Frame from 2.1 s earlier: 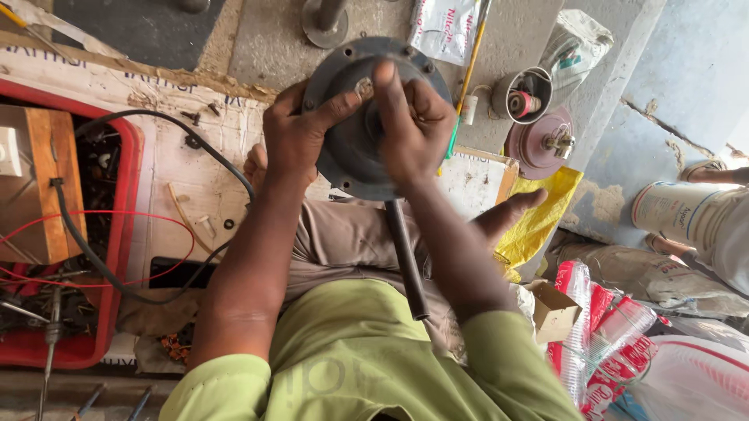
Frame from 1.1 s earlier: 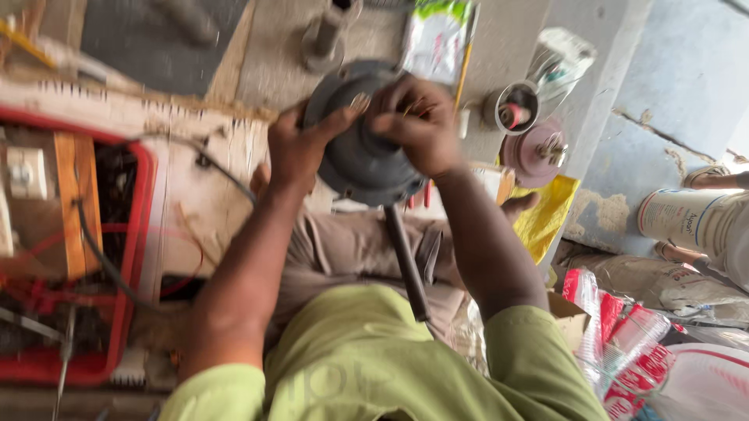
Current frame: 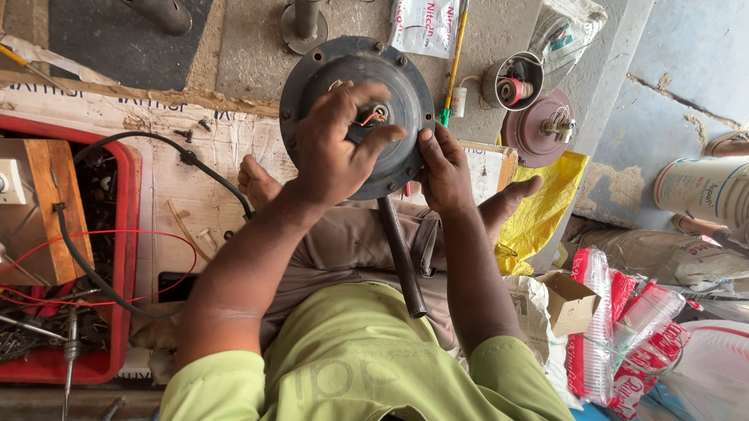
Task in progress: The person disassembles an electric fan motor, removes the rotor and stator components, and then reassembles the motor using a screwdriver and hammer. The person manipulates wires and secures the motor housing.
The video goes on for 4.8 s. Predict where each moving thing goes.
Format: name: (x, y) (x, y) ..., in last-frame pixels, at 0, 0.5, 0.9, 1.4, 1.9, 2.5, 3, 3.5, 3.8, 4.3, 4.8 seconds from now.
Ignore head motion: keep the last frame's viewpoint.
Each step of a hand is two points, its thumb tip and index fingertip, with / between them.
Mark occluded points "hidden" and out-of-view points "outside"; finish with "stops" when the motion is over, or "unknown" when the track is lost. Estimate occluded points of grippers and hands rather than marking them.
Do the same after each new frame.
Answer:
small yellow screwdriver: hidden hidden (422, 152) (422, 152) (450, 142) (491, 127) (486, 129) (465, 127) (459, 114) (450, 95) (444, 80)
left hand: (400, 132)/(378, 90) (379, 125)/(385, 105) (362, 155)/(368, 131) (362, 162)/(362, 140) (364, 137)/(365, 119) (373, 105)/(376, 102) (378, 121)/(377, 113) (375, 132)/(375, 119) (378, 133)/(378, 116) (379, 125)/(378, 112) (375, 107)/(318, 46)
right hand: (427, 130)/(412, 117) (444, 148)/(423, 142) (462, 171)/(465, 163) (424, 164)/(436, 155) (404, 152)/(436, 156) (473, 119)/(488, 104) (494, 141)/(506, 117) (455, 142)/(448, 127) (472, 117)/(442, 133) (468, 73)/(440, 102) (418, 39)/(420, 79)

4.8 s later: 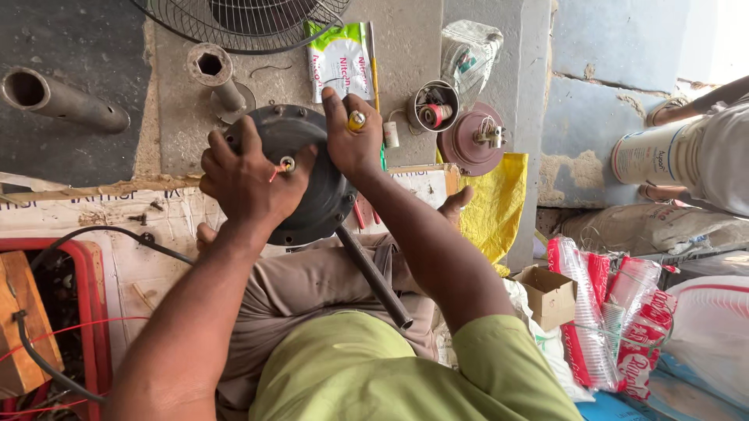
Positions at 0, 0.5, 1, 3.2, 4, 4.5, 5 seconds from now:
dark grey fan motor housing with stator and shaft: (287, 173) (286, 178) (279, 174) hidden (292, 151) (290, 156) (290, 161)
hammer with dark handle: (371, 275) (371, 275) (371, 275) (378, 268) (288, 255) (264, 295) (419, 297)
small yellow screwdriver: (356, 120) (353, 114) (359, 128) (364, 176) stops
left hand: (308, 155)/(242, 115) (309, 167)/(258, 125) (294, 165)/(289, 142) unknown
right hand: (326, 92)/(339, 124) (324, 100)/(332, 125) (324, 96)/(336, 120) (326, 215)/(325, 211) (372, 176)/(362, 157) (349, 161)/(337, 167) (425, 214)/(421, 202)

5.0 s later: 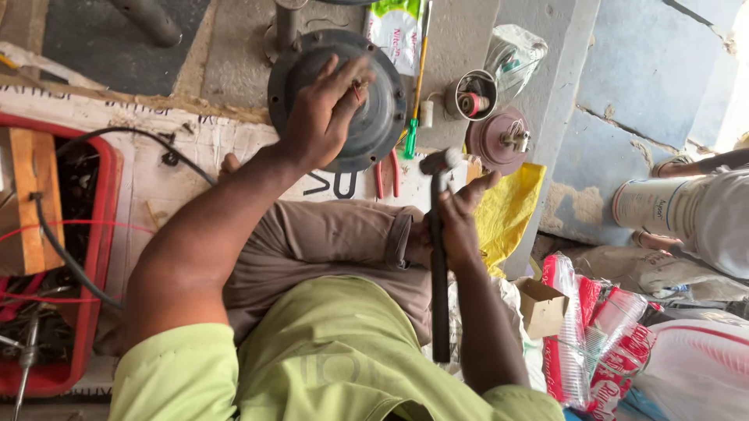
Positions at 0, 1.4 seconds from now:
hammer with dark handle: (439, 251) (392, 215)
left hand: (359, 91)/(364, 61) (356, 104)/(357, 90)
right hand: (445, 192)/(441, 183) (384, 155)/(397, 154)

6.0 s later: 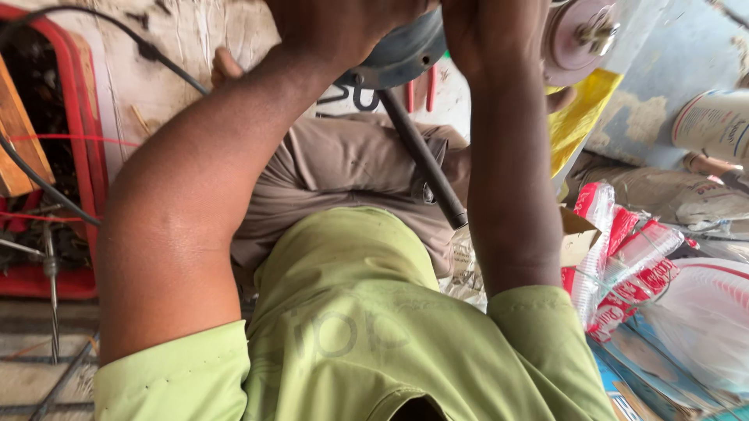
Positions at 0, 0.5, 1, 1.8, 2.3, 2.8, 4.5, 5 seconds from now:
dark grey fan motor housing with stator and shaft: hidden hidden (399, 23) outside outside outside (216, 142) (230, 184)
orange-rimmed motor cover: hidden hidden hidden hidden hidden hidden (254, 147) (267, 183)
small yellow screwdriver: hidden hidden hidden outside outside (462, 93) hidden (432, 42)

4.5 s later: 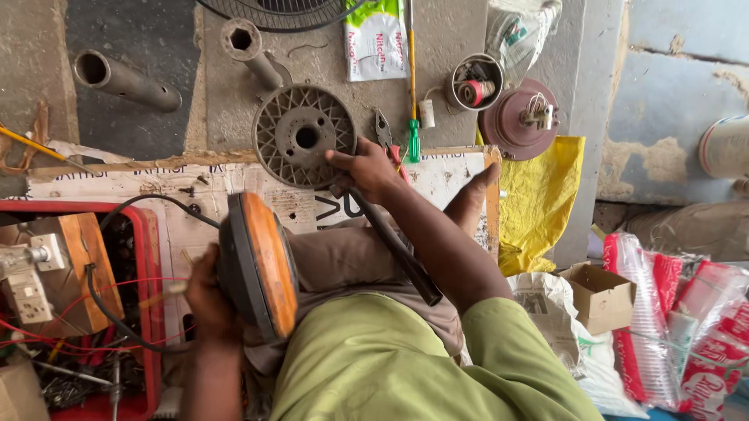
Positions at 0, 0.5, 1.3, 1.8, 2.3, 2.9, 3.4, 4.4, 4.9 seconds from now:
dark grey fan motor housing with stator and shaft: (241, 267) (259, 302) (318, 205) (312, 165) (312, 169) (300, 162) (302, 158) (287, 164) (260, 171)
orange-rimmed motor cover: (273, 264) (291, 294) (346, 226) (319, 180) (319, 184) (309, 178) stops
long green-handled screwdriver: (413, 99) (413, 99) (413, 99) (413, 99) (414, 114) (531, 63) (437, 115) (365, 129) (376, 106)
dark plastic spool: (305, 136) outside (425, 14) stops
left hand: (205, 251)/(232, 237) (235, 282)/(259, 274) (310, 165)/(322, 182) (319, 167)/(297, 165) (327, 198)/(300, 170) (298, 188)/(280, 161) (306, 184)/(299, 155) (308, 181)/(304, 152) (315, 157)/(312, 142)
right hand: (327, 154)/(331, 145) outside (349, 219)/(346, 153) (318, 188)/(344, 148) (410, 147)/(426, 152) (634, 55)/(611, 40) (490, 97)/(518, 57) (392, 128)/(449, 70) (441, 41)/outside

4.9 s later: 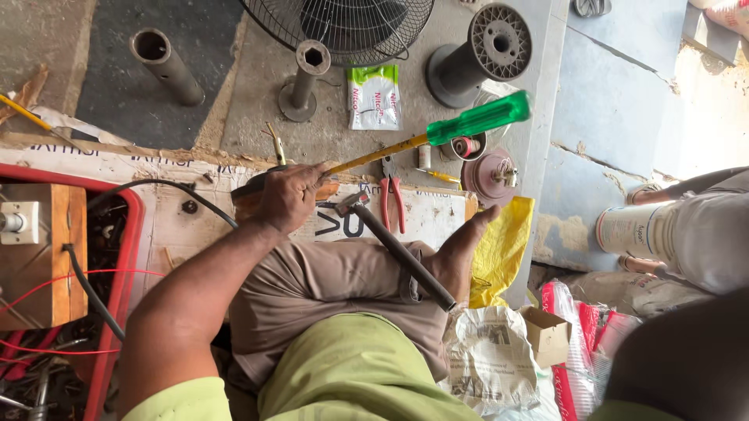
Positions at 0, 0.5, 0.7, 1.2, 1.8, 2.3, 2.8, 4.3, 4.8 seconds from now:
dark grey fan motor housing with stator and shaft: (267, 184) (262, 189) (293, 187) (291, 164) (291, 144) (276, 146) (267, 133) stops
orange-rimmed motor cover: (314, 192) (309, 197) (310, 199) (293, 182) (290, 167) (295, 172) (293, 181) (93, 123) (110, 155)
long green-handled screwdriver: (415, 140) (396, 155) (411, 147) hidden hidden (467, 150) (380, 164) (381, 168) (386, 176)
left hand: (324, 179)/(324, 165) (318, 179)/(322, 170) (311, 202)/(306, 175) (295, 181)/(278, 143) (286, 159)/(269, 109) (305, 188)/(281, 132) (304, 189)/(295, 161) (112, 99)/(98, 106) (158, 137)/(148, 140)
right hand: (532, 96)/(544, 49) (480, 73)/(435, 92) (521, 94)/(470, 123) (410, 160)/(378, 183) (309, 244)/(310, 242) (549, 150)/(526, 153) (410, 179)/(397, 183) (402, 190)/(398, 196) (411, 202)/(423, 202)

